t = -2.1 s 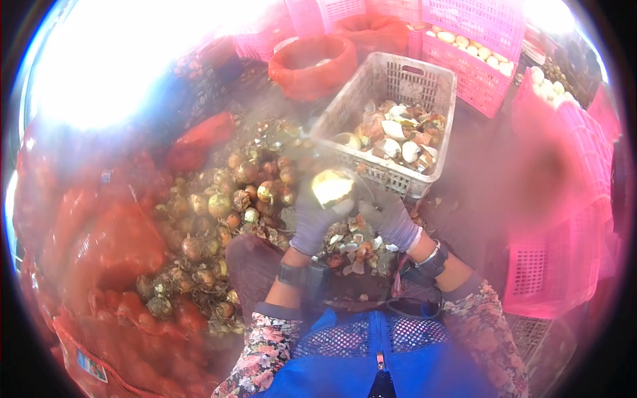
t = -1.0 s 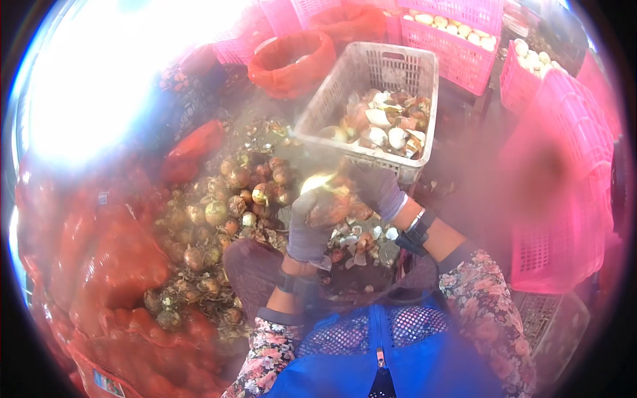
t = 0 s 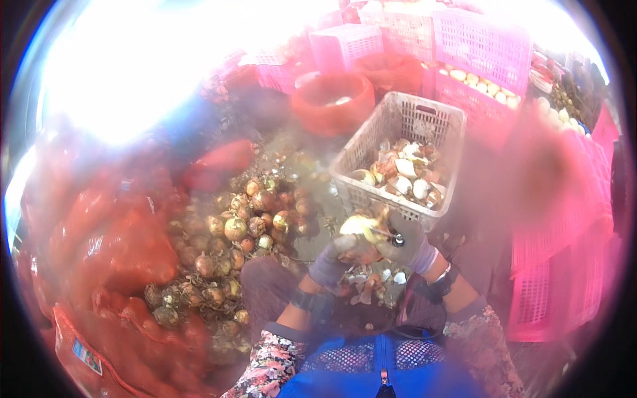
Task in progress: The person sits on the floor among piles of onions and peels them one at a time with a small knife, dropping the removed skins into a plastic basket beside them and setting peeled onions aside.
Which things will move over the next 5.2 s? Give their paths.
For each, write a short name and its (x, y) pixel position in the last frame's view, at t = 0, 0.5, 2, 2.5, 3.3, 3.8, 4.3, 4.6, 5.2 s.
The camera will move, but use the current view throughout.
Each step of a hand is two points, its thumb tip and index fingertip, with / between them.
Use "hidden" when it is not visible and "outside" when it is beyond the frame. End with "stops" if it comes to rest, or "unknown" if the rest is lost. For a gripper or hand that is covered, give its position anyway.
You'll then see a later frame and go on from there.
small knife: (384, 234) (377, 229) (386, 227) (382, 214) hidden hidden (376, 200) (379, 213) (369, 276)
yellowish onion: (359, 236) (372, 243) (364, 237) (334, 218) (328, 220) (312, 217) (323, 224) (308, 117) hidden
left hand: (351, 238)/(370, 226) (370, 253)/(375, 235) (375, 249)/(365, 229) (331, 223)/(333, 209) (317, 221)/(335, 215) (304, 223)/(324, 213) (311, 221)/(329, 212) (297, 137)/(310, 132) (292, 226)/(279, 227)
right hand: (381, 243)/(380, 209) (378, 255)/(377, 224) (379, 235)/(372, 209) (388, 222)/(387, 208) (336, 235)/(349, 211) (360, 227)/(365, 205) (390, 211)/(382, 188) (387, 223)/(374, 207) (385, 274)/(372, 265)

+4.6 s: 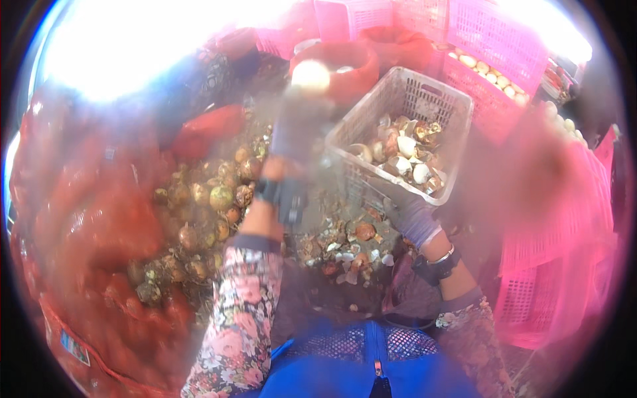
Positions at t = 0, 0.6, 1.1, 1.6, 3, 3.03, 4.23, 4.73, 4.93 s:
small knife: (378, 191) (362, 258) (365, 249) (375, 163) (367, 208) (367, 208) (361, 208) (378, 223) (414, 171)
large brown onion: (267, 192) (267, 192) (269, 189) (323, 153) (341, 205) (340, 205) (359, 225) (365, 241) (364, 216)
left hand: (296, 98)/(311, 95) (280, 197)/(266, 198) (281, 196)/(262, 194) (318, 178)/(327, 151) (353, 228)/(328, 181) (356, 229)/(332, 182) (306, 213)/(346, 197) (328, 233)/(357, 216) (342, 210)/(354, 199)
right hand: (387, 203)/(374, 184) (379, 257)/(365, 246) (379, 253)/(368, 234) (372, 175)/(361, 180) (375, 225)/(366, 204) (378, 225)/(369, 205) (360, 224)/(349, 199) (366, 223)/(363, 199) (389, 198)/(379, 207)

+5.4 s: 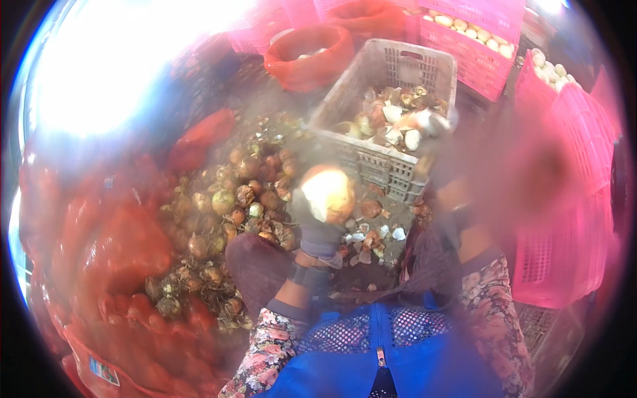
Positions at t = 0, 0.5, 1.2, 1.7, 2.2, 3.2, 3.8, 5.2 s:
small knife: (444, 121) (375, 158) (356, 191) (353, 177) (379, 166) hidden (370, 163) hidden
large brown onion: (327, 194) (342, 182) (328, 186) (335, 196) (337, 204) (344, 188) (343, 183) (334, 183)
left hand: (288, 190)/(332, 173) (340, 191)/(325, 157) (351, 199)/(321, 166) (316, 196)/(332, 179) (316, 210)/(343, 182) (363, 199)/(338, 174) (355, 197)/(333, 167) (353, 192)/(326, 174)
right hand: (408, 124)/(399, 120) (372, 175)/(360, 188) (364, 201)/(355, 160) (363, 189)/(359, 178) (366, 198)/(354, 190) (367, 186)/(355, 161) (364, 174)/(356, 150) (350, 188)/(343, 163)

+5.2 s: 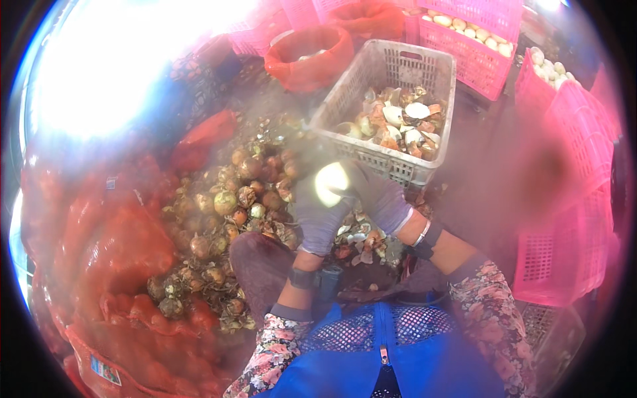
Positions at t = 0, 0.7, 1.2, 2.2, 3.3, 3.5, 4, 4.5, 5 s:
small knife: hidden (359, 184) (371, 164) (365, 177) (369, 172) (371, 166) (353, 172) (366, 165) (379, 157)
large brown onion: (333, 184) (337, 184) (345, 191) (347, 186) (347, 187) (343, 188) (344, 189) (345, 188) (337, 185)
left hand: (352, 193)/(326, 176) (354, 195)/(326, 167) (352, 203)/(337, 171) (355, 200)/(335, 170) (362, 198)/(334, 172) (361, 203)/(332, 174) (347, 199)/(333, 171) (352, 203)/(338, 174) (359, 203)/(323, 171)
right hand: (350, 189)/(343, 164) (355, 185)/(347, 155) (368, 184)/(351, 162) (367, 190)/(357, 159) (363, 182)/(356, 155) (361, 194)/(360, 165) (368, 187)/(349, 158) (358, 187)/(347, 163) (373, 182)/(360, 180)

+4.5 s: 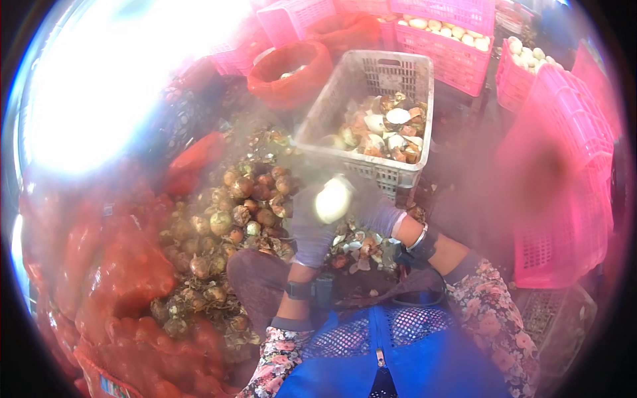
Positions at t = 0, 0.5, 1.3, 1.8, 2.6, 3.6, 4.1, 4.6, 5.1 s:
small knife: (350, 175) (362, 166) (416, 120) (343, 162) (403, 111) (358, 180) (363, 225) (367, 245) (341, 252)
large brown onion: (333, 199) (326, 198) (310, 191) (314, 194) (303, 195) (276, 119) (277, 72) stops
orange-brown onion: hidden hidden hidden hidden hidden hidden hidden (270, 213) (314, 240)
left hand: (340, 213)/(323, 187) (345, 213)/(308, 186) (299, 201)/(305, 185) (325, 210)/(297, 179) (294, 207)/(312, 179) (272, 153)/(276, 142) (247, 177)/(250, 179) (289, 211)/(280, 203) (312, 234)/(304, 235)
right hand: (345, 198)/(332, 175) (357, 192)/(345, 191) (398, 150)/(396, 133) (333, 200)/(323, 179) (380, 140)/(378, 123) (371, 192)/(347, 173) (372, 227)/(353, 218) (378, 243)/(362, 234) (359, 252)/(348, 241)

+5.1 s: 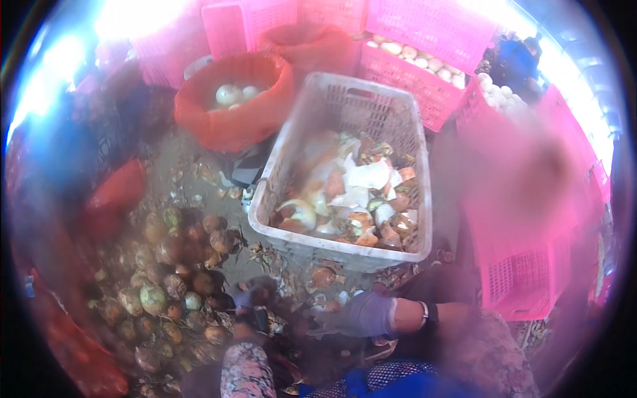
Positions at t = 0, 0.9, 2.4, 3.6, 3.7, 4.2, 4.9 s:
small knife: (320, 331) (357, 275) (336, 297) (321, 288) (324, 287) (339, 284) (367, 279)
orange-brown onion: (262, 292) (321, 295) (301, 315) (313, 320) (315, 318) (331, 333) (312, 323)
left hand: (259, 285)/(250, 285) (311, 281)/(300, 267) (333, 337)/(291, 286) (322, 331)/(303, 292) (324, 330)/(302, 291) (284, 336)/(350, 313) (294, 331)/(300, 296)
right hand: (341, 330)/(325, 318) (350, 313)/(338, 259) (346, 308)/(330, 283) (335, 302)/(312, 274) (330, 303)/(315, 280) (337, 283)/(315, 265) (364, 320)/(336, 291)

